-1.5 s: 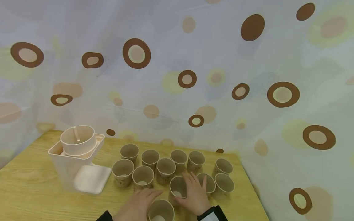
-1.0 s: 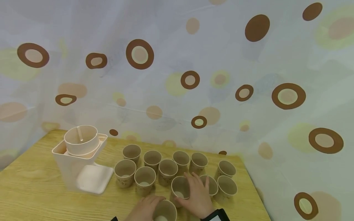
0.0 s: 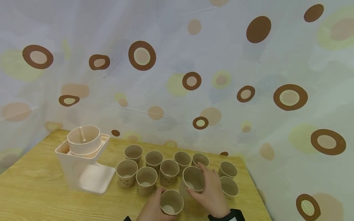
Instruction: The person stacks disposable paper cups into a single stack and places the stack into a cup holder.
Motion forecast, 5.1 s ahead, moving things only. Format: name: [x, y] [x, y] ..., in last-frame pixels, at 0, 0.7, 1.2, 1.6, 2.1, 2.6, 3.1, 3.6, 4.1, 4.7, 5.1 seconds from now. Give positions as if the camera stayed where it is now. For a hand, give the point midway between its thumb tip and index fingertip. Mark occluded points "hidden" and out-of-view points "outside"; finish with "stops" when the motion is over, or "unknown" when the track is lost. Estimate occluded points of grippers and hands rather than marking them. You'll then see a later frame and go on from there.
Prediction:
brown paper cup: [192, 181] [184, 187] [178, 190] [176, 192] [174, 194] [172, 195] [173, 197] [173, 198] [172, 199] stops
right hand: [196, 172] [188, 179] [182, 181] [179, 184] [176, 186] [176, 188] [176, 188] [177, 191] [176, 192] [211, 176] [207, 180]

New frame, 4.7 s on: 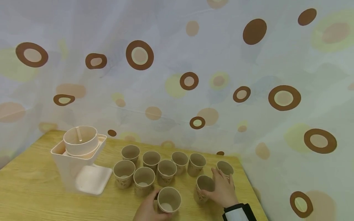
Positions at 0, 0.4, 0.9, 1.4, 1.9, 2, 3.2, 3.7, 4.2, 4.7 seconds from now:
brown paper cup: [204, 188] [201, 188] [196, 187] [196, 187] [194, 186] [194, 185] [181, 182] [174, 185] [172, 188] [171, 190]
right hand: [208, 176] [205, 179] [200, 178] [199, 178] [198, 177] [198, 177] [185, 172] [178, 175] [175, 179] [174, 181]

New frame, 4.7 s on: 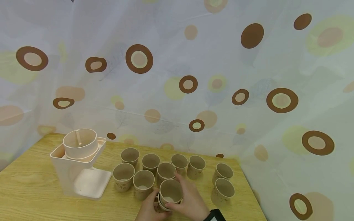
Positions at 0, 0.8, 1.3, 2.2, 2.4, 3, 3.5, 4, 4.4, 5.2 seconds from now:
brown paper cup: [223, 190] [223, 190] [223, 190] hidden hidden [221, 189] [221, 190] [219, 188] [220, 185] [220, 182]
right hand: [174, 184] [173, 187] [173, 189] [172, 191] [173, 190] [222, 177] [226, 183] [224, 181] [224, 177] [224, 173]

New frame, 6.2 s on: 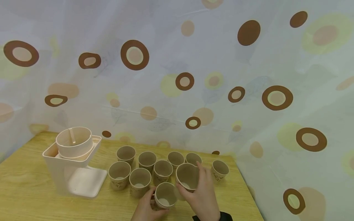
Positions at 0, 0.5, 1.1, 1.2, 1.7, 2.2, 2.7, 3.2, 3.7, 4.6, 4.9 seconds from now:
brown paper cup: [188, 179] [176, 180] [167, 184] [167, 185] [166, 187] [166, 190] [166, 192] stops
brown paper cup: [219, 171] [219, 171] [219, 171] [219, 171] [219, 171] [219, 171] [219, 171] [219, 171] [219, 171] [212, 172] [207, 172]
right hand: [191, 169] [179, 170] [171, 175] [171, 175] [170, 178] [169, 181] [169, 184] [170, 187] [195, 169] [221, 166] [217, 164]

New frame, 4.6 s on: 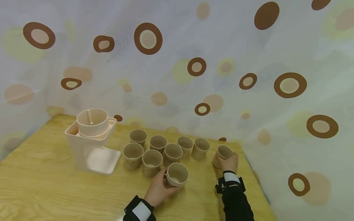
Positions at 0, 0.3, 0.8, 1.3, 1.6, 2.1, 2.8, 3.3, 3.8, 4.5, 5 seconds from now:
brown paper cup: [223, 155] [220, 154] [204, 158] [192, 161] [188, 162] [185, 164] [182, 167] [181, 169] [180, 171] [179, 173] [178, 174]
right hand: [228, 152] [225, 150] [208, 152] [196, 155] [191, 156] [188, 159] [185, 163] [184, 163] [184, 166] [183, 168] [188, 165]

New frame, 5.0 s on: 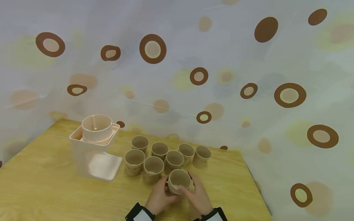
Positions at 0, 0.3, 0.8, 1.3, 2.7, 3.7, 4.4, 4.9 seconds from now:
brown paper cup: [202, 156] [202, 156] [201, 156] [202, 156] [207, 165] [191, 171] [185, 174] [183, 175]
right hand: [189, 172] [210, 154] [208, 154] [206, 153] [211, 163] [195, 167] [190, 171] [187, 173]

